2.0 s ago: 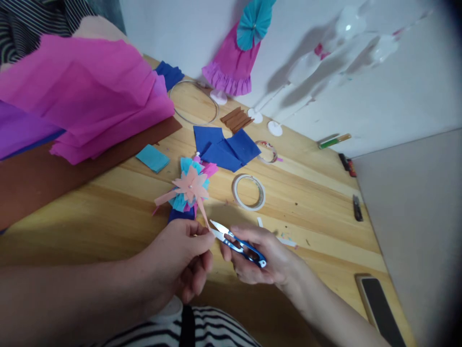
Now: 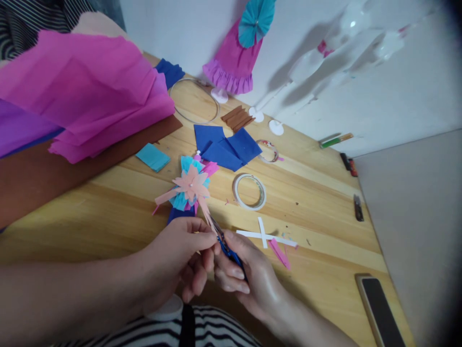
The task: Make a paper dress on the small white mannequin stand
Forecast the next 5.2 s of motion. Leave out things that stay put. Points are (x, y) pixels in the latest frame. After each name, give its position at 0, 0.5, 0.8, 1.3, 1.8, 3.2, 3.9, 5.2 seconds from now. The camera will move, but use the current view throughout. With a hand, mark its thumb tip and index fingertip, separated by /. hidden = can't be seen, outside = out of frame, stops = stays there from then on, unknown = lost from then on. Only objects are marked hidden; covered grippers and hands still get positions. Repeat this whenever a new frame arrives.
blue thread snips: (228, 250) (227, 249) (237, 250) (235, 257) (235, 251) (225, 216) (232, 221) (238, 217)
left hand: (222, 232)/(217, 250) (223, 233)/(218, 251) (221, 233)/(215, 248) (220, 233)/(215, 252) (222, 234)/(219, 254) (208, 229)/(210, 237) (220, 224)/(215, 241) (219, 223)/(216, 233)
right hand: (224, 228)/(219, 254) (223, 229)/(219, 254) (236, 234)/(228, 257) (231, 240)/(227, 264) (228, 234)/(225, 259) (210, 221)/(212, 229) (210, 227)/(219, 234) (218, 221)/(224, 230)

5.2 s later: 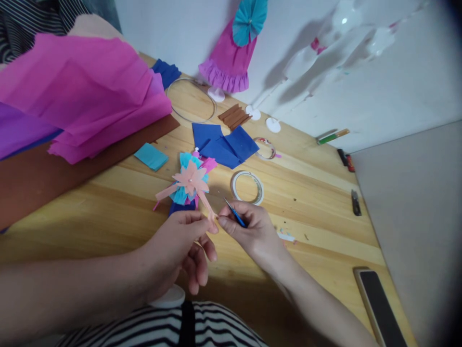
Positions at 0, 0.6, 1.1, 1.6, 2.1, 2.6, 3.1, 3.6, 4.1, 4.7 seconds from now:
blue thread snips: (235, 213) (234, 214) (227, 211) (229, 215) (226, 210) (240, 226) (237, 251) (230, 245) (233, 244) (228, 253)
left hand: (217, 220)/(214, 229) (214, 216)/(212, 230) (212, 218)/(211, 234) (216, 217)/(211, 234) (211, 219)/(210, 235) (216, 218)/(214, 235) (219, 218)/(211, 240) (215, 219)/(215, 244) (218, 220)/(215, 245) (215, 221)/(214, 241)
right hand: (216, 218)/(223, 226) (216, 218)/(223, 228) (211, 220)/(212, 224) (211, 222)/(218, 231) (209, 218)/(213, 224) (236, 214)/(227, 233) (233, 238)/(231, 265) (227, 229)/(223, 255) (227, 225)/(224, 252) (224, 240)/(215, 263)

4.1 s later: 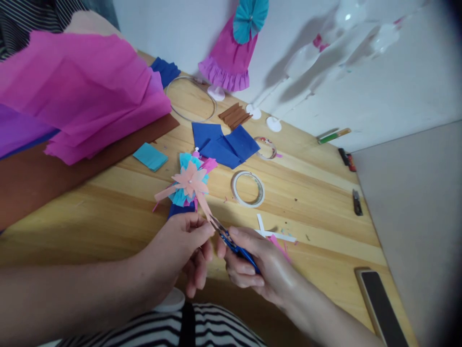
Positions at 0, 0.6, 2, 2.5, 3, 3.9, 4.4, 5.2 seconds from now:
blue thread snips: (234, 246) (229, 255) hidden (229, 245) (238, 243) (227, 236) (222, 237) (220, 235)
right hand: (228, 227)/(224, 255) (224, 243)/(215, 265) unknown

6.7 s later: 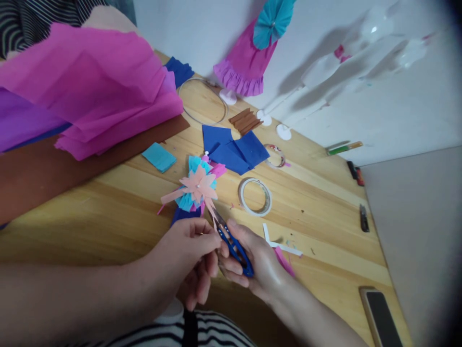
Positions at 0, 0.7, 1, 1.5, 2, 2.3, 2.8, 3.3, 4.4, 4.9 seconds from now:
blue thread snips: (233, 244) (234, 243) (239, 250) (248, 215) (230, 213) (237, 215) (231, 239) (230, 251) (225, 206) (223, 205)
left hand: (230, 236)/(220, 248) (229, 235)/(221, 248) (226, 236)/(222, 251) (223, 239)/(216, 251) (220, 234)/(222, 252) (213, 221)/(217, 241) (211, 225)/(216, 235) (218, 231)/(219, 239) (219, 230)/(212, 237) (216, 231)/(211, 238)
right hand: (227, 214)/(225, 252) (228, 215)/(227, 252) (237, 221)/(232, 260) (233, 219)/(226, 223) (210, 219)/(216, 227) (218, 222)/(224, 232) (206, 246)/(213, 259) (219, 263)/(215, 285) (226, 214)/(220, 194) (224, 210)/(218, 193)

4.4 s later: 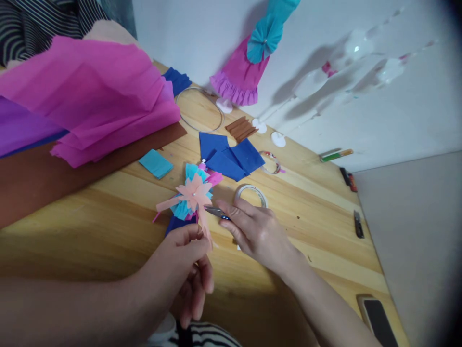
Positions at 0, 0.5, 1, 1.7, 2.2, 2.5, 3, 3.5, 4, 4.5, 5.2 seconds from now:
blue thread snips: (221, 214) (219, 212) (217, 211) (217, 212) (222, 216) (221, 217) (231, 231) (235, 234) (222, 224) (222, 220) (221, 217)
left hand: (215, 238)/(208, 246) (211, 240)/(207, 247) (211, 237)/(209, 245) (214, 238)/(207, 246) (212, 240)/(208, 247) (214, 240)/(208, 249) (216, 241)/(210, 249) (220, 239)/(212, 253) (218, 242)/(213, 249) (220, 246)/(213, 253) (219, 248)/(216, 259)
right hand: (222, 222)/(216, 202) (220, 217)/(214, 201) (219, 217)/(214, 200) (220, 218)/(215, 202) (225, 222)/(221, 205) (222, 223)/(218, 205) (222, 235)/(216, 217) (226, 239)/(220, 229) (206, 228)/(218, 243) (208, 222)/(222, 237) (206, 227)/(218, 235)

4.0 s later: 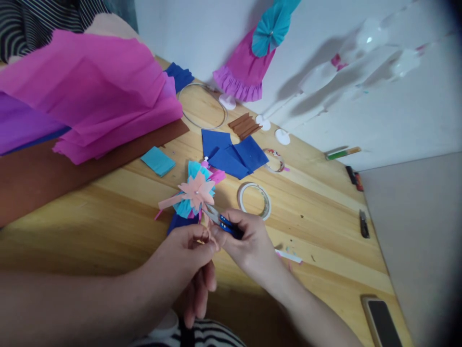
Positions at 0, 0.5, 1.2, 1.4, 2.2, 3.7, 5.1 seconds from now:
blue thread snips: (225, 223) (225, 218) (224, 215) (229, 211) (222, 218) (234, 270) (233, 275)
left hand: (220, 241)/(215, 247) (223, 244)/(216, 251) (222, 246)/(219, 257) (221, 248)/(218, 257) (222, 233)/(211, 246) (216, 239)/(218, 249) (218, 238)/(218, 258)
right hand: (208, 226)/(221, 241) (211, 220)/(225, 236) (209, 225)/(221, 233) (216, 221)/(225, 229) (211, 230)/(220, 238) (232, 263)/(225, 292) (227, 258)/(217, 285)

